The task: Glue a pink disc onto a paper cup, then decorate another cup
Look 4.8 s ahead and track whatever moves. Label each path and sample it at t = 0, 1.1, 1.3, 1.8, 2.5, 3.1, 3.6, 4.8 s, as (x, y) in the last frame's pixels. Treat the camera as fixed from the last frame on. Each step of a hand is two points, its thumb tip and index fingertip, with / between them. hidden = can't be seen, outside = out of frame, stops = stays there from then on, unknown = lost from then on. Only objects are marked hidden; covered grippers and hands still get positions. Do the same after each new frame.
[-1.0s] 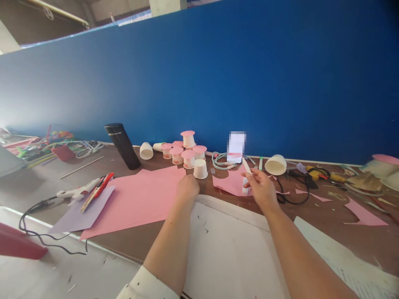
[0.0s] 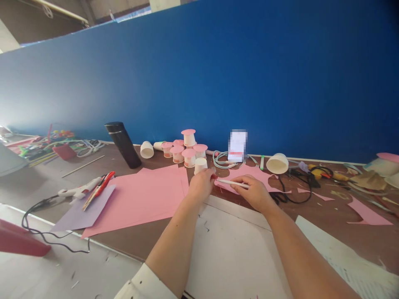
white paper cup: (201, 164) (200, 167) (201, 165) (211, 162) (233, 175) (250, 156) (238, 156) (236, 160)
white marker with pink end: (233, 183) (237, 180) (237, 179) (242, 167) (250, 170) (263, 167) (253, 170) (258, 170)
pink marker cap: (213, 177) (210, 188) (210, 188) (210, 188) (210, 188) (210, 188) (210, 188) hidden
left hand: (212, 179)/(216, 179) (202, 164)/(193, 159) (208, 166)/(196, 155) (208, 161)/(202, 152) (226, 178)/(228, 160) (242, 172)/(243, 175) (235, 170)/(234, 173) (230, 170)/(230, 172)
right hand: (233, 184)/(232, 182) (237, 180)/(237, 179) (237, 180)/(237, 179) (248, 171)/(244, 173) (243, 173)/(250, 180) (249, 168)/(249, 170) (240, 170)/(239, 173) (246, 171)/(249, 175)

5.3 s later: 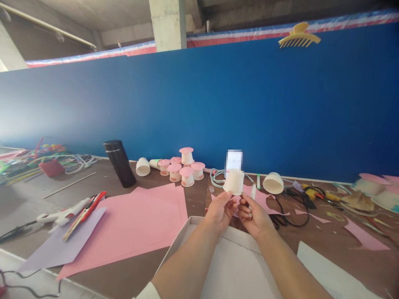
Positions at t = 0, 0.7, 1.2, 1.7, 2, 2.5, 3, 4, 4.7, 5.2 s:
white paper cup: (234, 182) (224, 180) (225, 179) (235, 181) (236, 182) (232, 184) (224, 181) (231, 184) stops
white marker with pink end: (253, 193) (253, 189) (253, 199) (253, 206) (253, 207) (250, 210) (264, 192) (256, 201) stops
left hand: (231, 192)/(232, 193) (220, 187)/(220, 188) (220, 186)/(221, 187) (229, 191)/(230, 192) (231, 191)/(232, 192) (223, 188)/(226, 189) (221, 186)/(221, 186) (229, 190)/(231, 190) (235, 192)/(237, 191) (236, 193)/(238, 191)
right hand: (242, 194)/(244, 197) (249, 190)/(252, 179) (249, 190)/(248, 184) (244, 191)/(245, 190) (243, 191)/(247, 190) (241, 192)/(243, 190) (259, 192)/(255, 184) (243, 195)/(243, 188) stops

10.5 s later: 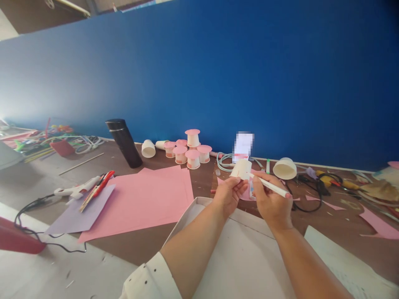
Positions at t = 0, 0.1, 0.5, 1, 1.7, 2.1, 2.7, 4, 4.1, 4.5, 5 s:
left hand: (239, 178)/(240, 178) (240, 178)/(241, 179) (245, 179)/(243, 180) (247, 180)/(244, 182) (249, 181)/(244, 182) (248, 181)/(244, 182) (246, 181)/(243, 181) (243, 181)/(242, 179) stops

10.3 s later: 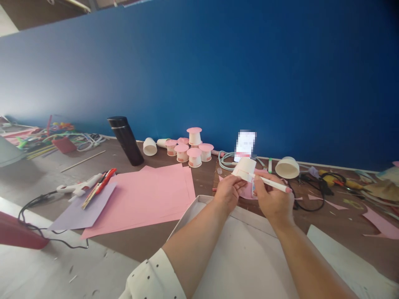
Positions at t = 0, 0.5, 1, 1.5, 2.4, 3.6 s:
right hand: (257, 178)/(255, 174) (257, 177)/(256, 174) (256, 177)/(255, 173) (255, 178)/(254, 174) (253, 179)/(252, 176) (250, 180)/(249, 178)

